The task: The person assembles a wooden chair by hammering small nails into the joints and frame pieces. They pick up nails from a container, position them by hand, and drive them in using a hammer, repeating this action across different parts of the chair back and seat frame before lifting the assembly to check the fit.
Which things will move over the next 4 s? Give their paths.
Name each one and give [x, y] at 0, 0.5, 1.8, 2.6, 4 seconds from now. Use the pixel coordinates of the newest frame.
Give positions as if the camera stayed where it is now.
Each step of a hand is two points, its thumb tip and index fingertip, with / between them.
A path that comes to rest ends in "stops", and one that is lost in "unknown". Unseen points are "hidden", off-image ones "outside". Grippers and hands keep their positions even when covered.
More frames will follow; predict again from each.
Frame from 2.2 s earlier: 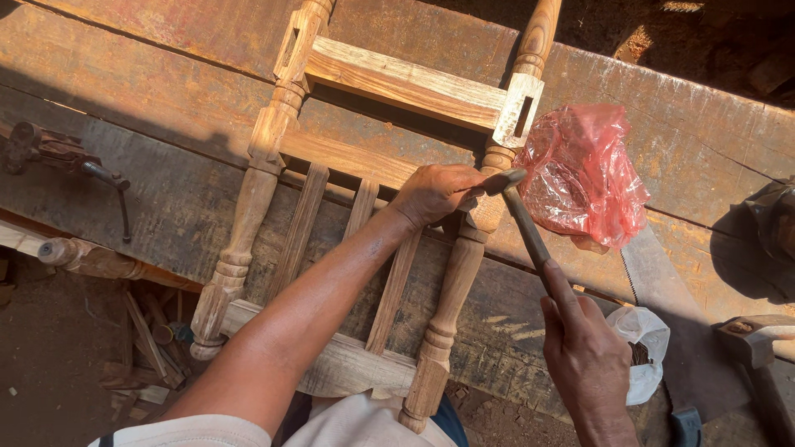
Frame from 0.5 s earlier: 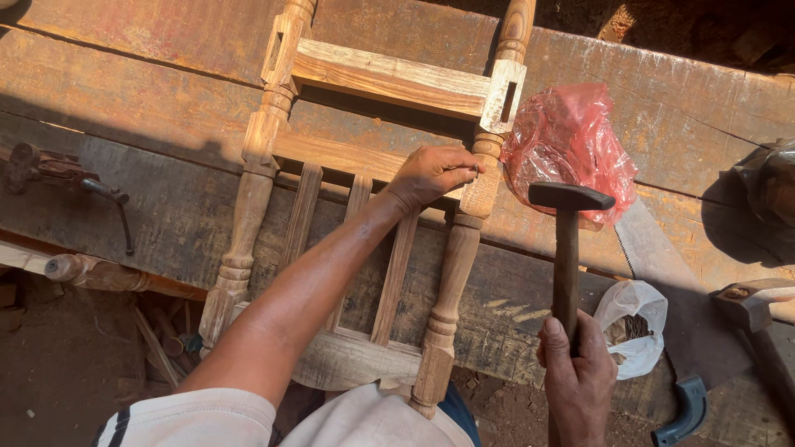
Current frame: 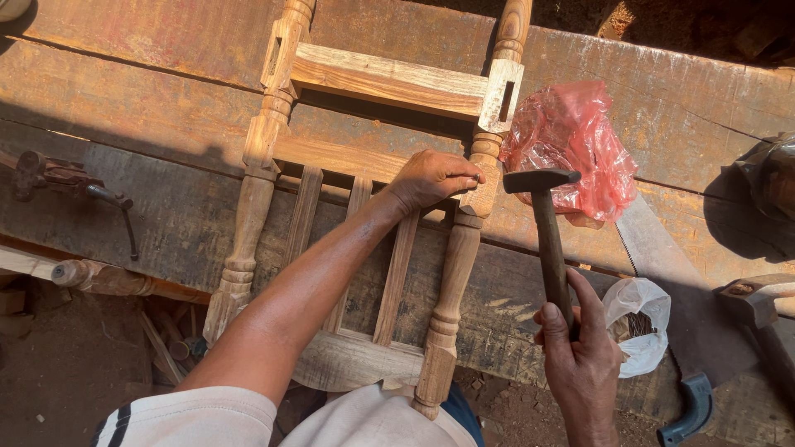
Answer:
hammer with wooden handle: [547, 226] [514, 224] [525, 270] [549, 236] [511, 213]
right hand: [547, 308]/[574, 277] [531, 296]/[543, 254] [530, 335]/[545, 298] [545, 318]/[570, 285] [531, 291]/[542, 252]

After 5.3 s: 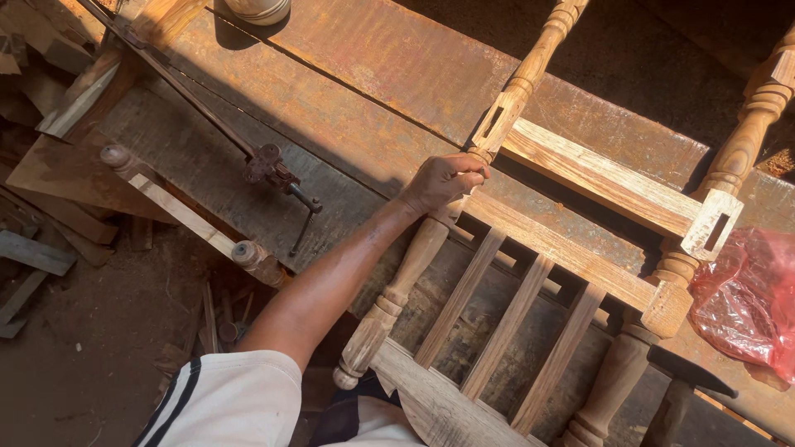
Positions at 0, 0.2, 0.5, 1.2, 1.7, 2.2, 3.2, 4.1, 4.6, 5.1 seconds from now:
hammer with wooden handle: hidden hidden [542, 214] [497, 198] [504, 197] [505, 201] [517, 237] [510, 195] [538, 257] [538, 256]
left hand: [483, 180]/[488, 179] [466, 173]/[473, 170] [466, 172]/[473, 170] [471, 173]/[470, 172] [472, 173]/[474, 169] [468, 167]/[472, 167] [463, 176]/[468, 172] [465, 180]/[469, 172] [460, 166]/[467, 167] [465, 179]/[469, 176]

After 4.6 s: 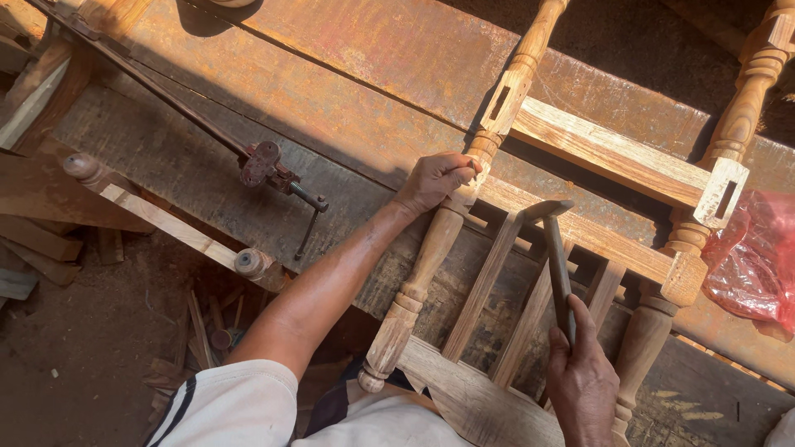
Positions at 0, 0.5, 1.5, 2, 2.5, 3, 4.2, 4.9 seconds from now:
hammer with wooden handle: [556, 256] [555, 255] [521, 208] [520, 228] [608, 399] outside outside outside
left hand: [468, 168]/[475, 168] [475, 181]/[478, 178] [477, 184]/[481, 175] [476, 181]/[477, 174] [449, 205]/[449, 200] [392, 377]/[386, 361] [602, 423]/[604, 411] [601, 421]/[605, 411]
right hand: [554, 330]/[578, 297] [554, 333]/[576, 299] [529, 300]/[548, 266] [529, 316]/[554, 283] [562, 427]/[573, 424] outside outside outside

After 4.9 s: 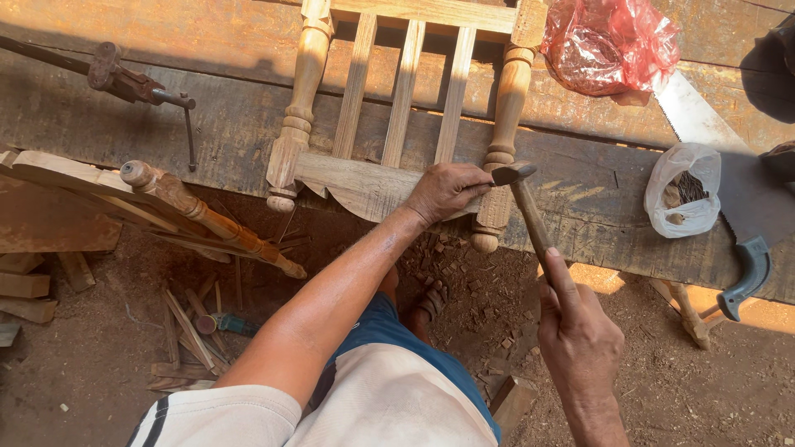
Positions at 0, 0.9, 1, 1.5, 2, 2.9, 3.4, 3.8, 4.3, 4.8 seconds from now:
hammer with wooden handle: [532, 221] [599, 234] [573, 236] [536, 241] [542, 213] [560, 219] [549, 253] [558, 252] [535, 230] [532, 231]
left hand: [491, 187]/[494, 180] [482, 180]/[490, 159] [484, 177]/[492, 163] [491, 187]/[496, 179] [490, 188]/[495, 180] [490, 190]/[494, 181] [491, 189]/[496, 183] [491, 199]/[497, 192] stops
right hand: [543, 290]/[557, 252] [579, 317]/[620, 282] [563, 314]/[599, 279] [532, 309]/[548, 290] [546, 291]/[570, 254] [551, 290]/[572, 258] [544, 316]/[566, 284] [553, 319]/[576, 289] [537, 304]/[558, 269] [537, 304]/[556, 269]

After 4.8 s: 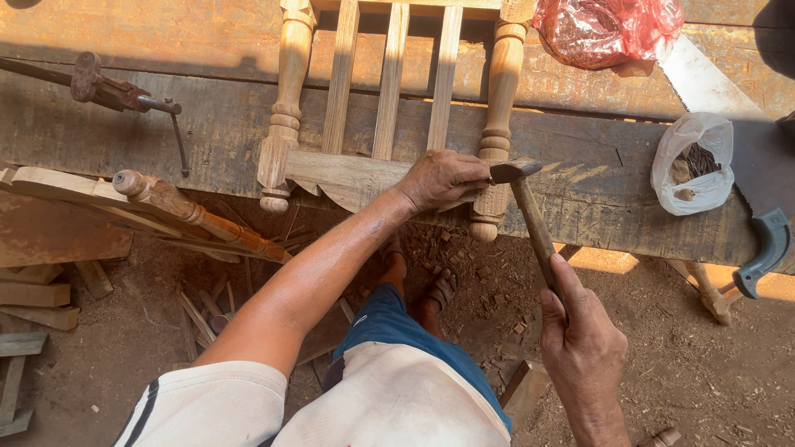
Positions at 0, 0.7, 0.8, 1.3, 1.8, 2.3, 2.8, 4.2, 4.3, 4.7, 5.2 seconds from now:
hammer with wooden handle: [533, 220] [548, 211] [536, 216] [538, 215] [551, 253] [545, 238] [531, 230] [546, 243] [552, 263] [519, 275] [424, 232]
left hand: [487, 190]/[492, 181] [488, 190]/[494, 180] [489, 190]/[494, 180] [488, 192]/[495, 182] [480, 188]/[484, 184] [484, 196]/[486, 190] [483, 197]/[486, 189] [480, 177]/[487, 173] [474, 157]/[480, 151] [402, 201]/[408, 195] [282, 149]/[287, 141]
right hand: [542, 296]/[560, 258] [552, 293]/[568, 256] [551, 292]/[566, 255] [548, 289]/[560, 251] [550, 327]/[572, 293] [545, 314]/[568, 280] [537, 305]/[557, 270] [551, 314]/[570, 280] [551, 330]/[577, 297] [525, 354]/[543, 317] [439, 296]/[454, 259]

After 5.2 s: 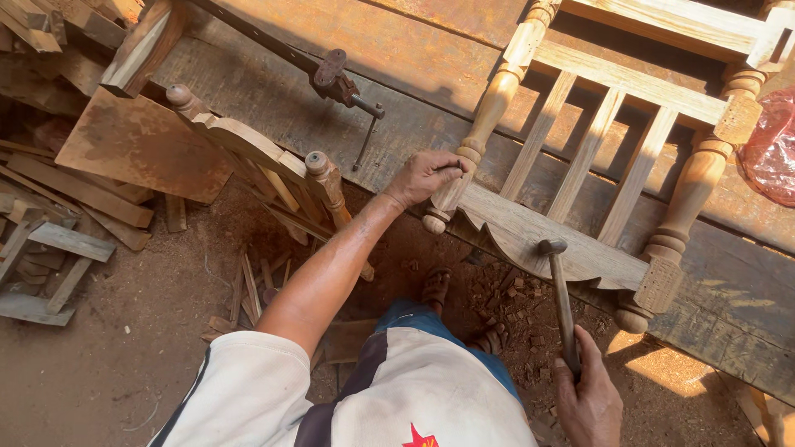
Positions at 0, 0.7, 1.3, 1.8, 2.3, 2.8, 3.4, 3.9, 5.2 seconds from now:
hammer with wooden handle: [562, 296] [531, 225] [497, 205] [520, 193] [512, 229] [518, 251] [504, 211] [492, 204] [512, 237]
right hand: [562, 362]/[586, 332] [527, 296]/[547, 279] [508, 281]/[516, 244] [512, 272]/[527, 236] [512, 301]/[539, 271] [514, 308]/[532, 293] [507, 280]/[529, 254] [498, 278]/[516, 246] [518, 301]/[534, 271]

